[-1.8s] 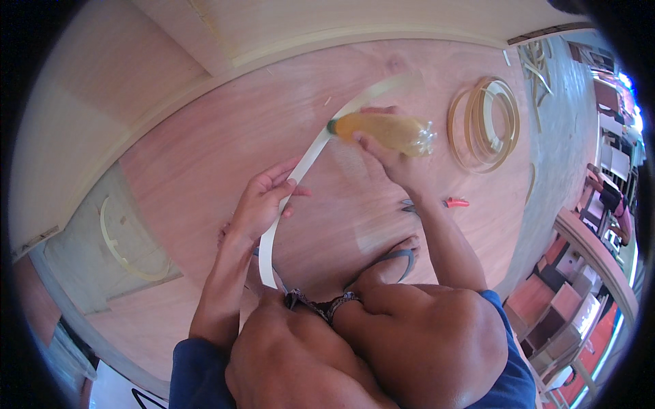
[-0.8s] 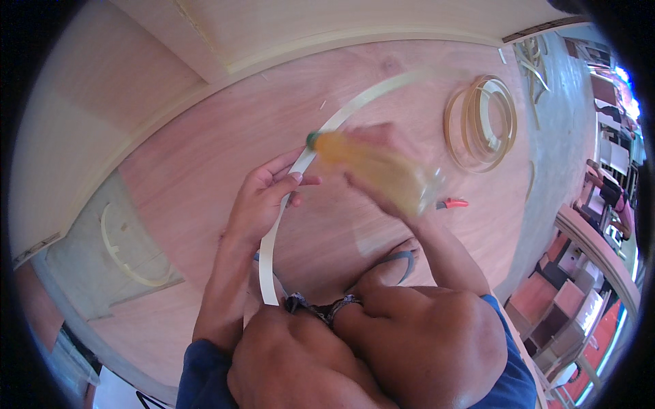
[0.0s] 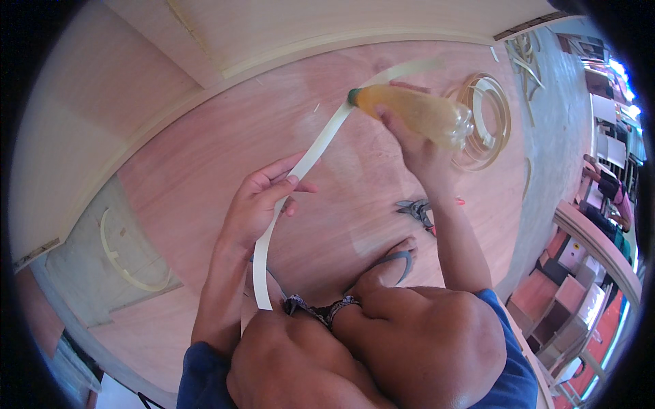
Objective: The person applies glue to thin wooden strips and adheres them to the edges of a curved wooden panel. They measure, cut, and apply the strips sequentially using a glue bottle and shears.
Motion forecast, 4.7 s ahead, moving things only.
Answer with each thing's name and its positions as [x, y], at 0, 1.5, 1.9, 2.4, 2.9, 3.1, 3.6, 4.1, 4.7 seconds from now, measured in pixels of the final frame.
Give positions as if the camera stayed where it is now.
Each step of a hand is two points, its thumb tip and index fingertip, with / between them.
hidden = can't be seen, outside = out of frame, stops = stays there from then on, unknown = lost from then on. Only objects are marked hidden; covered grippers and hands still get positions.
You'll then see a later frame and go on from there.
plastic glue bottle with green cap: [411, 111] [386, 140] [413, 95] [406, 62] [368, 99] [368, 101] [358, 115] [345, 162] [358, 141]
cut strip of cream edge banding: [324, 137] [310, 137] [319, 128] [324, 124] [313, 137] [314, 130] [304, 145] [314, 123] [318, 114]
left hand: [295, 177]/[306, 154] [291, 166]/[303, 147] [293, 165]/[303, 143] [295, 167]/[306, 148] [300, 158]/[305, 144] [304, 171]/[303, 152] [290, 193]/[294, 176] [297, 190]/[302, 175] [298, 186]/[302, 169]
right hand: [377, 113]/[389, 91] [351, 146]/[358, 112] [374, 104]/[387, 73] [375, 69]/[386, 62] [343, 113]/[351, 99] [343, 111]/[353, 96] [331, 132]/[337, 114] [318, 165]/[322, 136] [322, 161]/[325, 126]

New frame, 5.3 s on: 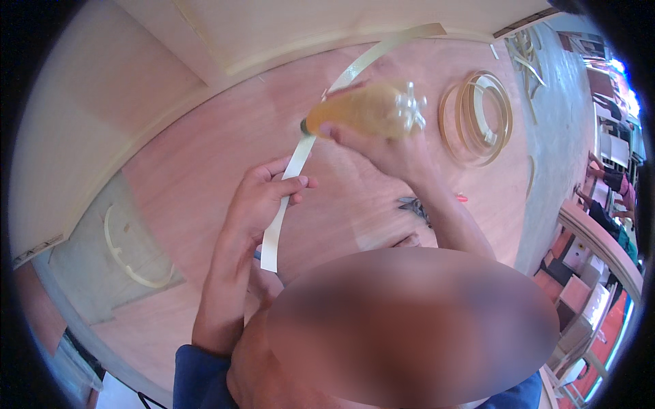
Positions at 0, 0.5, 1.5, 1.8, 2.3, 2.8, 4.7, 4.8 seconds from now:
plastic glue bottle with green cap: [363, 112] [385, 97] [354, 194] [348, 187] [392, 140] [359, 126] [387, 97] [383, 101]
cut strip of cream edge banding: [330, 94] [323, 107] [339, 99] [346, 103] [347, 104] [336, 99] [338, 101] [343, 93]
left hand: [304, 178]/[309, 159] [305, 178]/[309, 158] [321, 148]/[321, 143] [309, 169]/[317, 167] [287, 189]/[286, 172] [283, 186]/[282, 172] [276, 185]/[278, 170] [276, 184]/[279, 170]
right hand: [327, 141]/[330, 111] [347, 117]/[359, 89] [365, 176]/[323, 174] [358, 170]/[319, 164] [388, 132]/[377, 124] [335, 128]/[338, 119] [356, 103]/[364, 92] [354, 108]/[360, 98]

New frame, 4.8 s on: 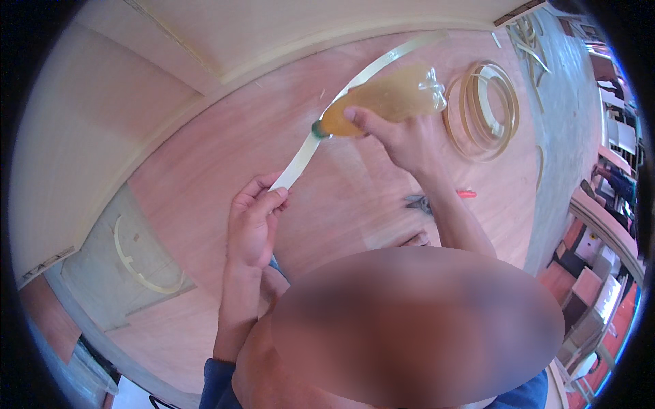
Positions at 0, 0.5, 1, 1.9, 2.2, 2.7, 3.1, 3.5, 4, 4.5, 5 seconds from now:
plastic glue bottle with green cap: [381, 100] [379, 100] [376, 105] [358, 125] [351, 149] [355, 160] [349, 158] [349, 157] [354, 160] [371, 151] [352, 168]
cut strip of cream edge banding: [341, 94] [339, 94] [338, 99] [341, 95] [339, 97] [339, 89] [350, 102] [352, 98] [359, 95] [372, 109] [366, 105]
left hand: [278, 190]/[280, 176] [274, 189]/[275, 174] [273, 187]/[274, 172] [283, 188]/[285, 170] [273, 182]/[283, 165] [268, 173]/[291, 160] [264, 172]/[284, 166] [242, 167]/[287, 162] [242, 167]/[290, 158] [273, 170]/[287, 165] [274, 169]/[286, 165]
right hand: [350, 110]/[357, 98] [353, 108]/[359, 96] [351, 110]/[358, 99] [317, 147]/[331, 123] [315, 169]/[322, 138] [318, 173]/[324, 137] [310, 171]/[321, 138] [311, 169]/[323, 139] [313, 166]/[325, 134] [325, 156]/[339, 132] [315, 181]/[321, 149]

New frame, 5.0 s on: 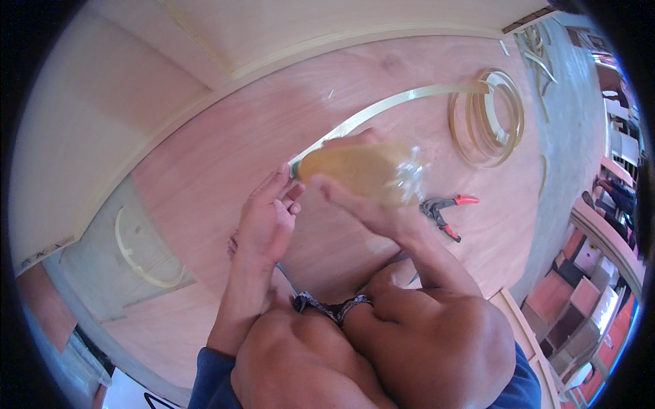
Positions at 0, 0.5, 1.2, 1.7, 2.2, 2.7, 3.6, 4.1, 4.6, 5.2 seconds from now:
plastic glue bottle with green cap: [360, 170] [360, 168] [401, 118] [397, 149] [569, 205] [500, 134] [454, 115] [460, 117] [460, 137] [451, 157]
cut strip of cream edge banding: [376, 107] [360, 95] [359, 86] [366, 88] [197, 211] [118, 323] [122, 287] [111, 261] stops
left hand: [281, 167]/[292, 164] [279, 167]/[292, 161] [263, 177]/[274, 170] [247, 168]/[260, 163] [111, 304]/[122, 290] [134, 406]/[133, 397] [174, 320]/[171, 314] [170, 290]/[168, 289] [168, 303]/[166, 300] [329, 166]/[344, 107]
right hand: [323, 181]/[330, 149] [329, 168]/[337, 140] [323, 148]/[335, 123] [325, 140]/[326, 128] [448, 176]/[418, 165] [294, 330]/[291, 326] [411, 132]/[380, 138] [448, 121]/[416, 121] [471, 134]/[446, 125] [430, 144]/[403, 140]

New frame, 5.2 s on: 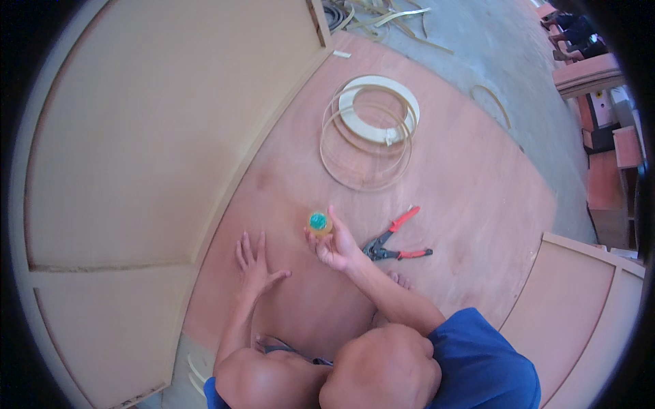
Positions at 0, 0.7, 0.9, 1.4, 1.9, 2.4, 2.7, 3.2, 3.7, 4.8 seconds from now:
plastic glue bottle with green cap: [319, 223] [322, 231] [322, 231] [322, 231] [322, 234] [301, 126] [338, 141] [342, 135] stops
roll of cream edge banding: [374, 121] [376, 117] [375, 107] [372, 106] [383, 104] [388, 100] [394, 76] [427, 9] [378, 52] [372, 44]
left hand: [283, 272]/[260, 231] [262, 298]/[266, 279] [237, 273]/[228, 259] [316, 184]/[299, 112] [329, 248]/[329, 217] [304, 153]/[303, 130] [340, 158]/[337, 143] [285, 66]/[297, 79] outside outside
right hand: [335, 205]/[307, 224] [361, 188]/[361, 181] [364, 169]/[361, 160] [434, 24]/[430, 21] [487, 120]/[492, 107] [596, 107]/[593, 90] [573, 48]/[576, 47] outside [386, 27]/[388, 28] outside

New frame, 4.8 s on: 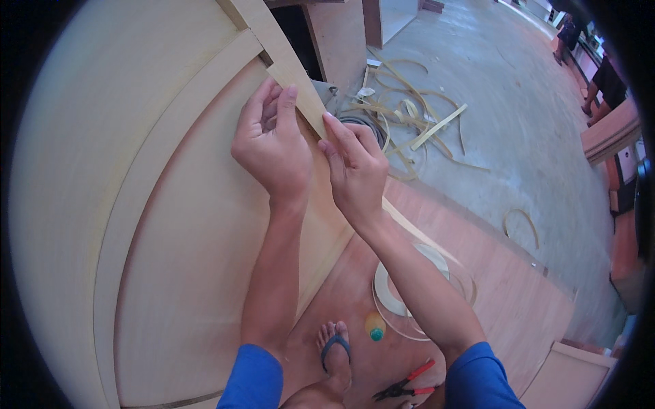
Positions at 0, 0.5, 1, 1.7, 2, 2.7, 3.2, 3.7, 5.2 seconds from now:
roll of cream edge banding: [409, 281] [398, 280] [397, 276] [397, 275] [408, 272] [413, 272] [413, 272] [412, 279] [418, 370]
left hand: [290, 87]/[276, 82] [289, 73]/[273, 63] [281, 69]/[269, 60] [285, 61]/[271, 56] [278, 54]/[267, 55] [274, 48]/[268, 50] [273, 44]/[269, 49] [287, 98]/[273, 90] [329, 407]/[321, 404]
right hand: [326, 143]/[328, 117] [321, 123]/[321, 96] [316, 118]/[316, 92] [319, 115]/[315, 89] [348, 149]/[347, 133] [365, 204]/[368, 204] [364, 207]/[367, 208] [403, 214]/[404, 212] [418, 386]/[416, 365]

